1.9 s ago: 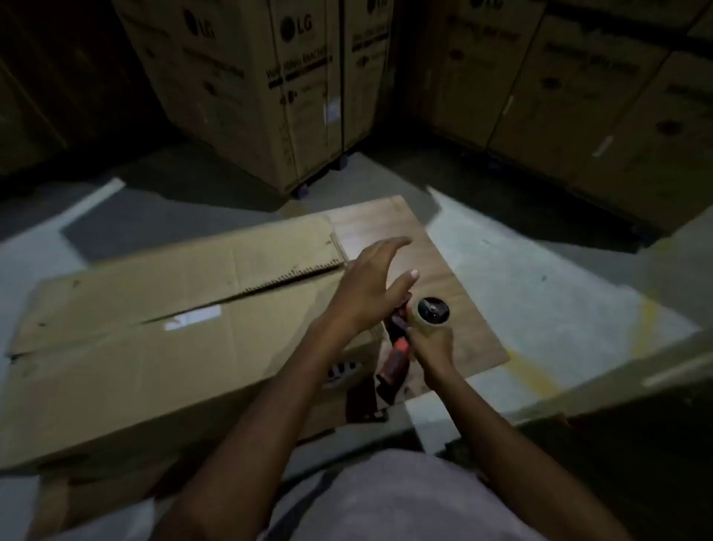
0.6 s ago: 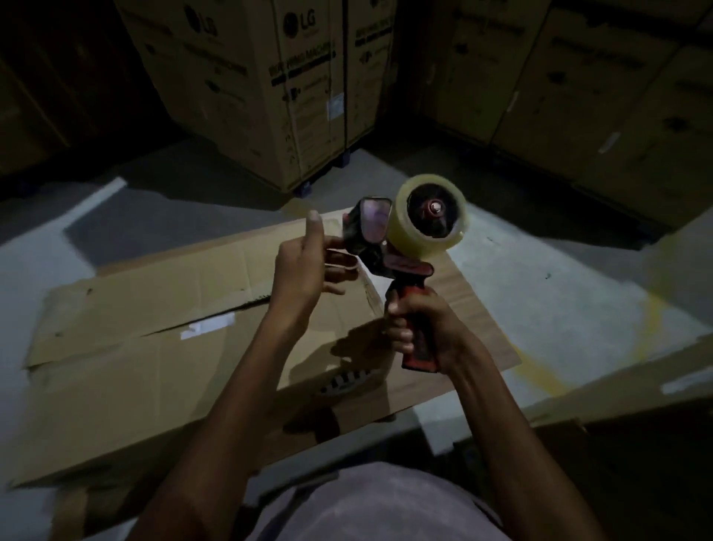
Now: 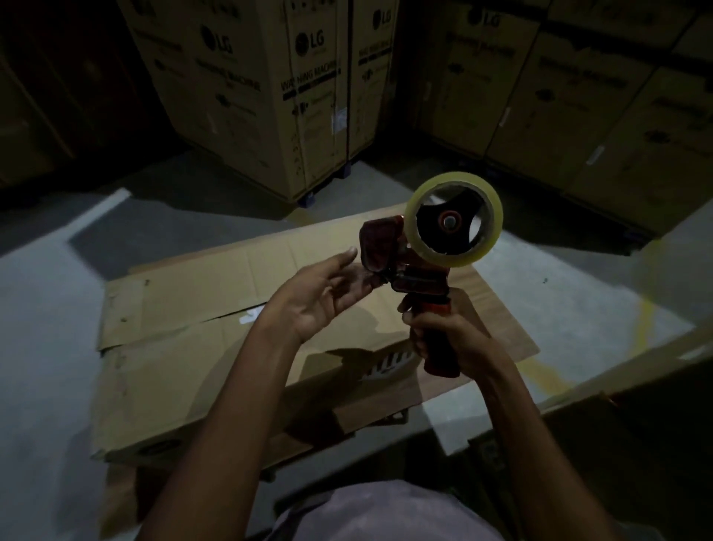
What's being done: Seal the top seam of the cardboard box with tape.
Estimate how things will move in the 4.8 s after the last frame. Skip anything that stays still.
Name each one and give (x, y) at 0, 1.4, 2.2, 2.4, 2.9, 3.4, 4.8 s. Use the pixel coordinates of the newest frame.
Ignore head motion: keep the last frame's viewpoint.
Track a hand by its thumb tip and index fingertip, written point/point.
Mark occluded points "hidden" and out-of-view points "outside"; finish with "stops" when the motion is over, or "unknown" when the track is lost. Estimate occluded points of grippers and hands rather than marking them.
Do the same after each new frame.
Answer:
long cardboard box with white label: (254, 340) (263, 328) (245, 296) (249, 292) (308, 273) (347, 280) (363, 305)
red and black tape dispenser with clear tape roll: (432, 257) (374, 192) (361, 185) (362, 196) (439, 236) (483, 269) (344, 236)
left hand: (360, 255)/(369, 264) (311, 331)/(256, 342) (259, 306)/(215, 291) (257, 301)/(215, 283) (275, 271)/(232, 259) (308, 272)/(276, 257) (286, 245)/(294, 252)
right hand: (402, 317)/(398, 308) (362, 243)/(361, 236) (345, 222)/(348, 229) (354, 233)/(355, 235) (408, 270)/(407, 277) (451, 303)/(449, 308) (338, 287)/(344, 293)

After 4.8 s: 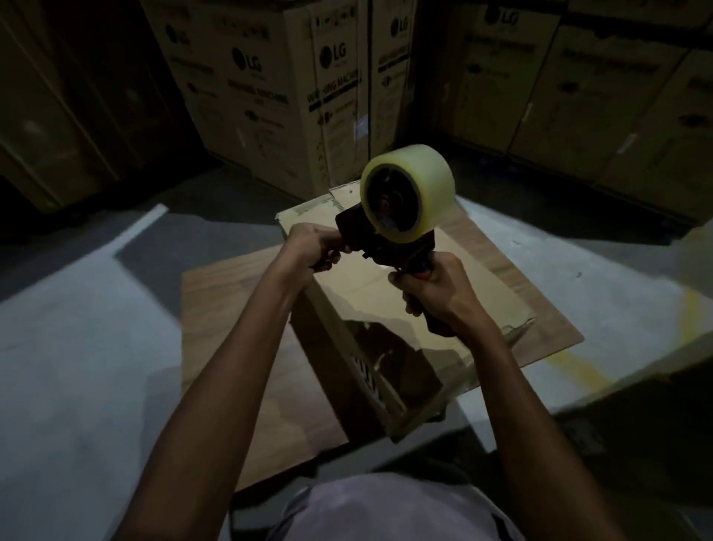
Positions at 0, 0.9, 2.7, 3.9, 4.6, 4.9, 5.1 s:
red and black tape dispenser with clear tape roll: (399, 226) (368, 170) (355, 193) (364, 189) (372, 201) (368, 201) (362, 202)
left hand: (343, 239)/(352, 245) (325, 157)/(321, 162) (317, 193)/(313, 196) (340, 184)/(330, 198) (339, 198)/(336, 193) stops
right hand: (394, 275)/(401, 280) (363, 213)/(373, 216) (358, 225)/(362, 230) (362, 227)/(368, 230) (374, 236)/(377, 243) stops

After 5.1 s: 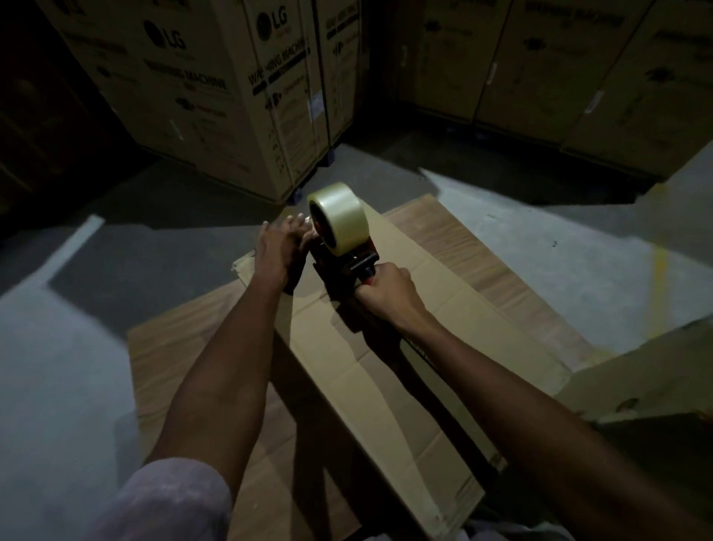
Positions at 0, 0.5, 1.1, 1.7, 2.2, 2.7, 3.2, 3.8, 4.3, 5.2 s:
red and black tape dispenser with clear tape roll: (342, 245) (363, 261) (369, 258) (388, 282) (407, 276) (386, 285) (403, 308) (403, 306) (420, 326) (430, 324)
left hand: (305, 234)/(305, 218) (310, 233)/(304, 222) (321, 245)/(318, 238) (322, 248)/(318, 240) (344, 260)/(334, 243) (341, 270)/(334, 245) (348, 273)/(340, 264) (357, 289)/(348, 266) (365, 288)/(352, 279) (351, 260)/(329, 257)
right hand: (361, 289)/(372, 298) (376, 301)/(386, 314) (378, 308)/(385, 313) (402, 333)/(414, 343) (413, 333)/(416, 336) (402, 334)/(412, 347) (417, 360)/(432, 371) (422, 363)/(436, 374) (429, 379)/(453, 395) (441, 385)/(449, 389)

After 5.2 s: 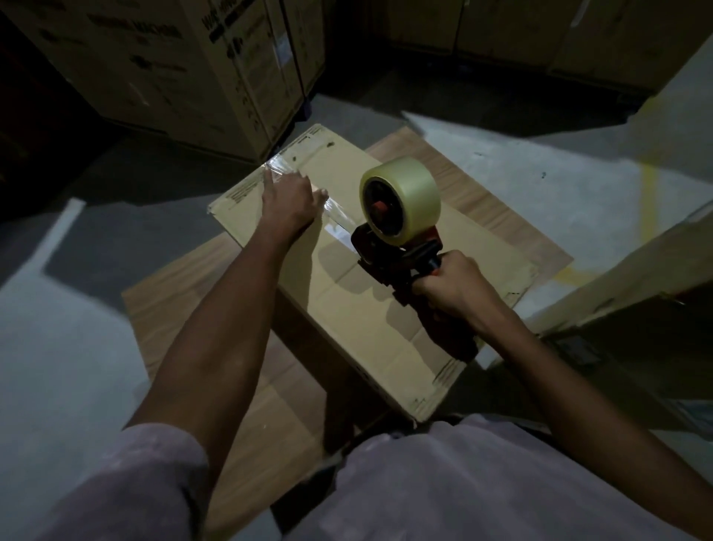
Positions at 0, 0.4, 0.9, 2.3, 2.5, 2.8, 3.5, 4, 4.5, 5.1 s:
long cardboard box with white label: (362, 257) (367, 259) (368, 257) (363, 260) (365, 260) (366, 261) (367, 268) (370, 266) (376, 272) (378, 274)
red and black tape dispenser with clear tape roll: (399, 232) (397, 232) (406, 247) (421, 243) (431, 256) (431, 263) (421, 265) (440, 282) (447, 283) (473, 296)
left hand: (322, 188)/(302, 190) (345, 218)/(325, 197) (349, 219)/(324, 195) (359, 227)/(335, 216) (359, 228)/(332, 211) (358, 233)/(342, 220) (359, 247)/(348, 229) (366, 248)/(353, 233) (374, 268)/(366, 249) (391, 257)/(372, 254)
right hand: (413, 286)/(422, 291) (413, 288)/(423, 294) (421, 294)/(440, 303) (431, 291)/(446, 303) (441, 307)/(470, 327) (451, 317)/(459, 329) (445, 320)/(456, 330) (466, 336)/(471, 337) (470, 339)/(489, 345) (497, 352)/(508, 365)

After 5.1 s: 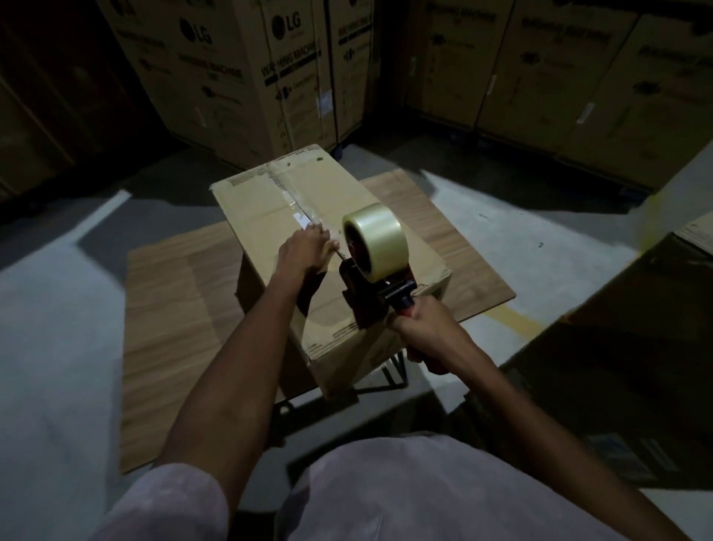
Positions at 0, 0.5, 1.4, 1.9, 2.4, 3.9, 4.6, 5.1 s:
long cardboard box with white label: (323, 254) (324, 254) (323, 259) (319, 261) (326, 262) (332, 264) stops
red and black tape dispenser with clear tape roll: (378, 268) (381, 284) (397, 298) (402, 301) (396, 297) (424, 327) (430, 339) (424, 348)
left hand: (334, 241)/(323, 238) (340, 260)/(336, 248) (349, 260)/(337, 251) (361, 272)/(347, 270) (350, 277)/(344, 275) (376, 287)/(372, 275) (373, 289)/(367, 275) (382, 305)/(375, 282)
right hand: (391, 319)/(395, 329) (394, 328)/(395, 329) (411, 353)/(412, 350) (414, 356)/(416, 353) (418, 361)/(424, 367) (427, 384)/(426, 385) (442, 394)/(458, 404) (428, 391)/(442, 404)

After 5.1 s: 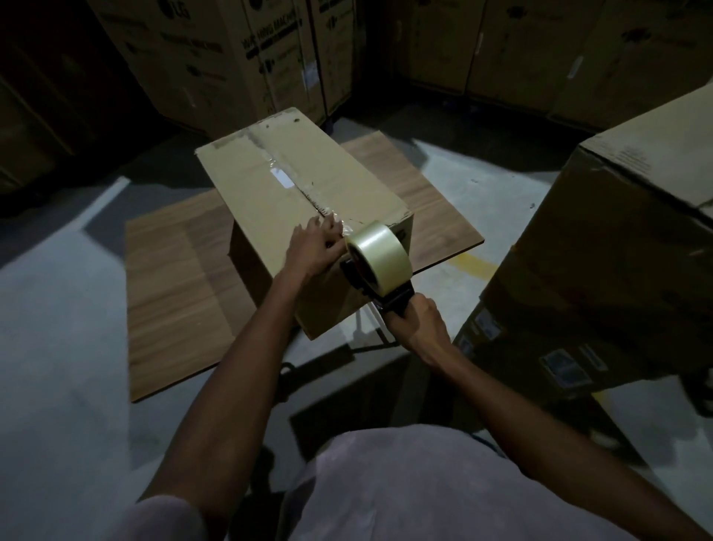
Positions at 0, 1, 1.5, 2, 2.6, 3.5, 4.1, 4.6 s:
long cardboard box with white label: (299, 206) (299, 208) (294, 207) (290, 208) (286, 208) (215, 245) (224, 238) (242, 228)
red and black tape dispenser with clear tape roll: (379, 273) (386, 265) (376, 284) (367, 282) (375, 274) (406, 265) (416, 214) (401, 222)
left hand: (343, 240)/(338, 222) (348, 236)/(341, 235) (346, 239)/(339, 221) (333, 236)/(339, 221) (336, 239)/(340, 223) (336, 244)/(309, 227) (351, 226)/(317, 210) (361, 196)/(322, 189)
right hand: (383, 309)/(396, 320) (401, 316)/(412, 324) (387, 327)/(398, 327) (379, 325)/(392, 322) (390, 328)/(392, 325) (403, 306)/(408, 319) (401, 247)/(406, 247) (394, 262)/(397, 254)

